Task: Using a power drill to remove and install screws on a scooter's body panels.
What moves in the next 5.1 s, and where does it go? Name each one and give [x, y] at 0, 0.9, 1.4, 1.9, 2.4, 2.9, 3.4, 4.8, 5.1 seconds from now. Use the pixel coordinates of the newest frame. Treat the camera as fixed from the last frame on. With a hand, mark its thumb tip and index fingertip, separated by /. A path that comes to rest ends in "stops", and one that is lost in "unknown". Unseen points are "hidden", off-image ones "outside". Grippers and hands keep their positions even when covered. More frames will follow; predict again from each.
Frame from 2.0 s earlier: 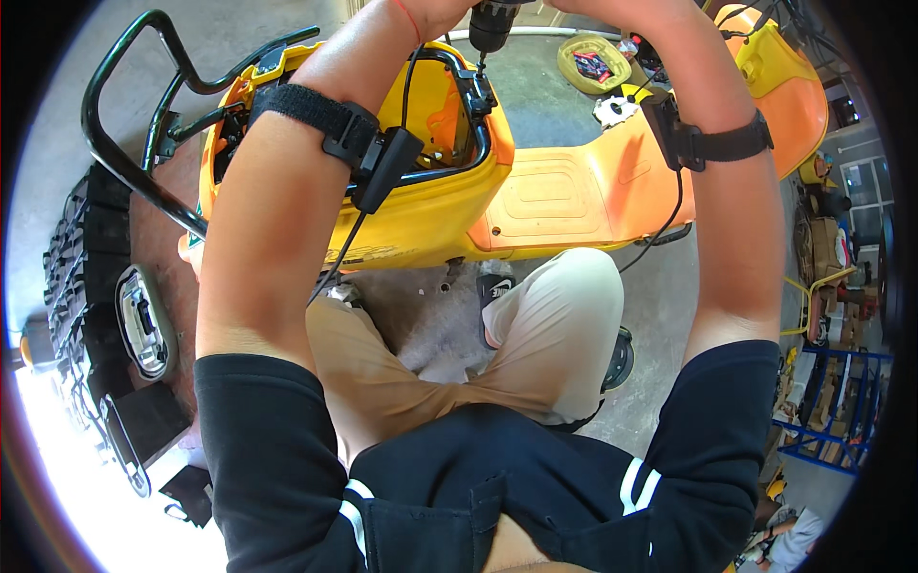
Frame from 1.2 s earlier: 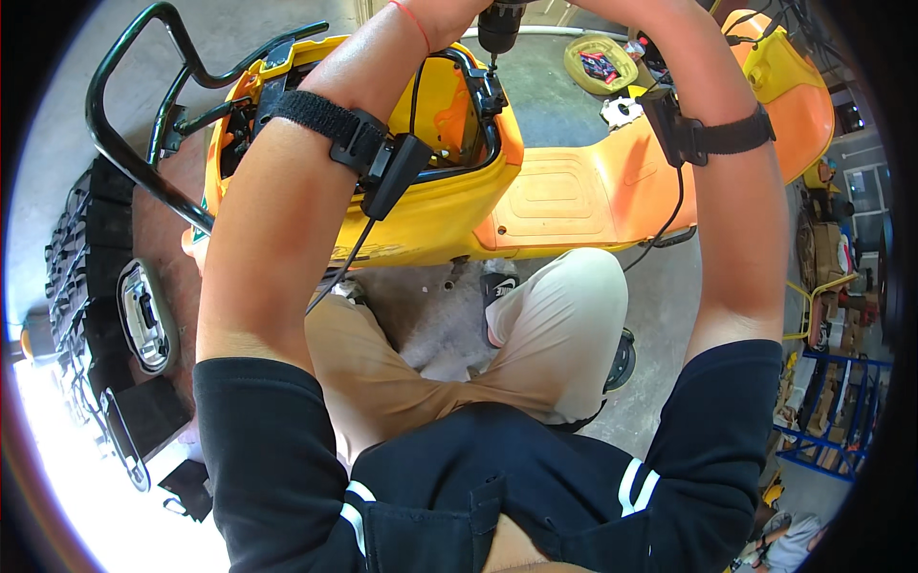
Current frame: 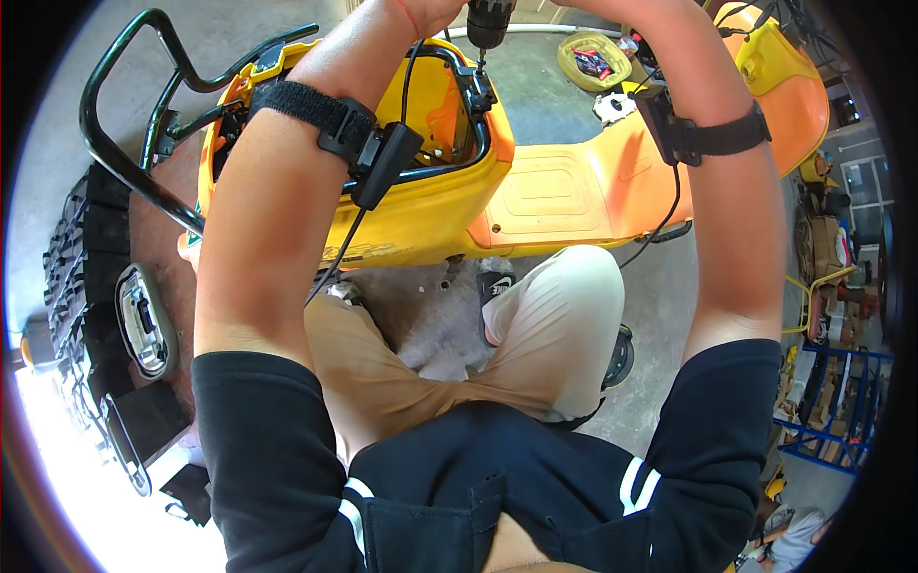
cordless power drill: [489, 17] outside outside outside outside outside outside [489, 2] [502, 9]

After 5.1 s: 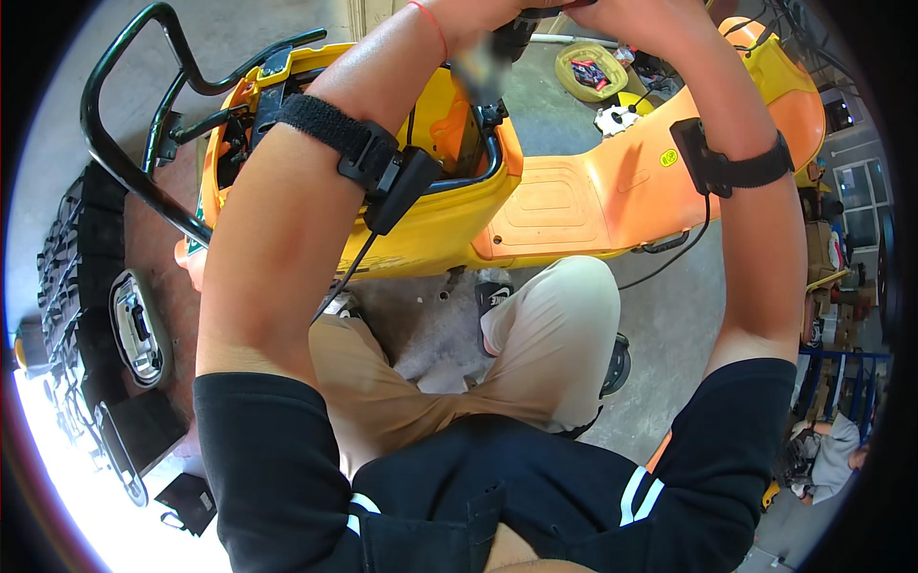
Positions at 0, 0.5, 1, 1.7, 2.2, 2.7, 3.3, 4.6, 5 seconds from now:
cordless power drill: [516, 23] [511, 26] [509, 28] [510, 32] [508, 32] [508, 33] outside stops
left hand: outside outside outside outside outside outside [567, 4]/outside outside outside

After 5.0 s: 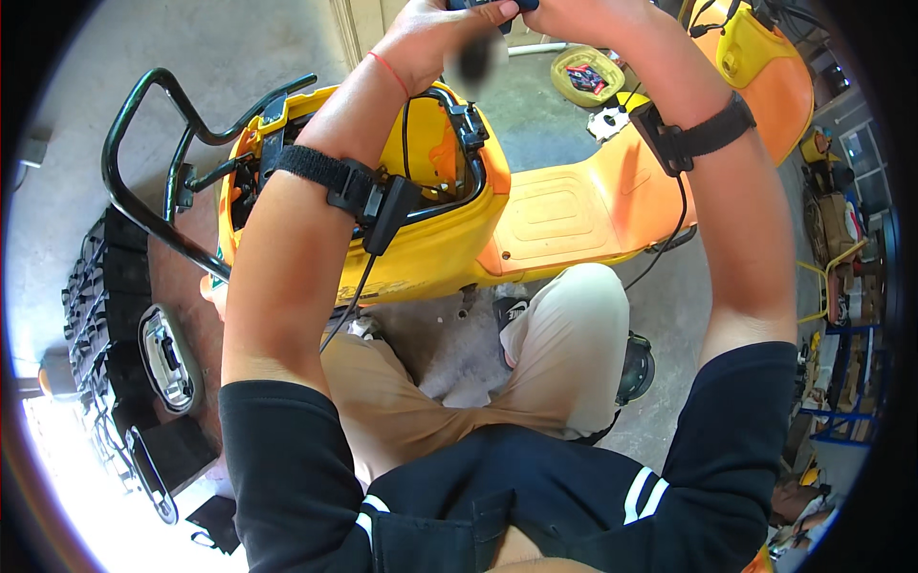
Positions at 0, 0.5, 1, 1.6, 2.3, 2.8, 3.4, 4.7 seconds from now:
cordless power drill: [488, 9] [489, 19] [508, 19] [485, 42] [480, 45] [479, 49] [477, 57] [476, 60]

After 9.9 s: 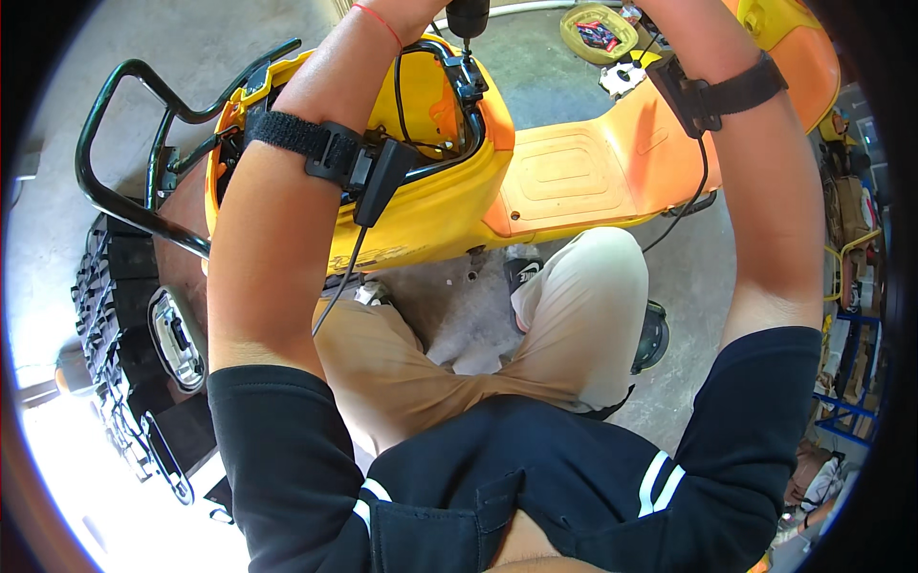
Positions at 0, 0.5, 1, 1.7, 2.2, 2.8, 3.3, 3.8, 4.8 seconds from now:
cordless power drill: [468, 16] [465, 15] [466, 18] outside outside outside outside [674, 132] [604, 270]
left hand: outside outside outside outside [474, 6]/outside [463, 69]/[466, 55] [470, 57]/[467, 50] [451, 7]/[457, 11] unknown
right hand: outside outside outside outside outside outside outside [661, 140]/[650, 148] [591, 271]/[582, 275]

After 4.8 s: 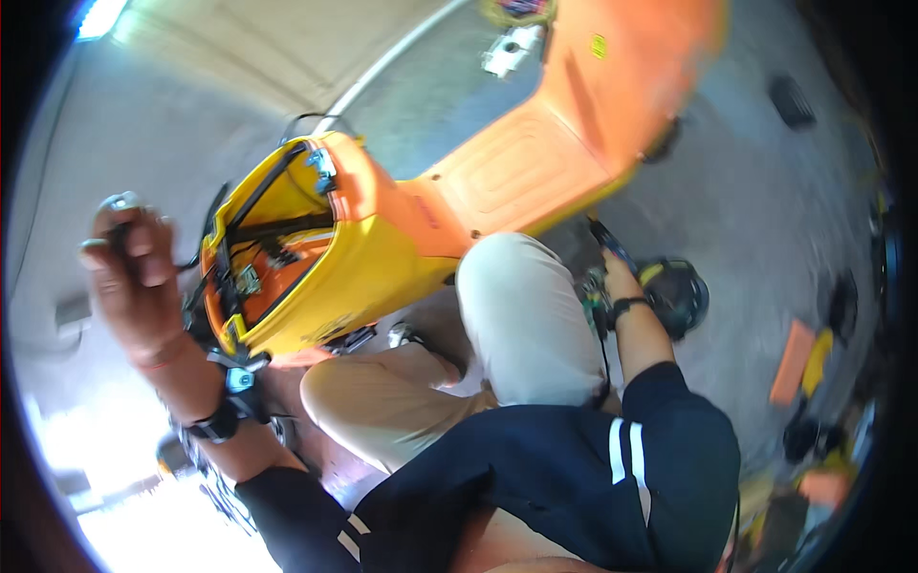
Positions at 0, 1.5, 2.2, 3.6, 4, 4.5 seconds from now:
small dark screw: [122, 202] [333, 281] hidden hidden hidden hidden
left hand: [91, 253]/[136, 200] [344, 291]/[319, 225] [351, 301]/[357, 262] [429, 305]/[432, 279] [432, 307]/[435, 281] [421, 320]/[426, 295]
right hand: [604, 246]/[598, 252] [354, 297]/[304, 278] [686, 160]/[685, 181] [622, 333]/[624, 333] [664, 320]/[666, 322] [650, 300]/[652, 296]

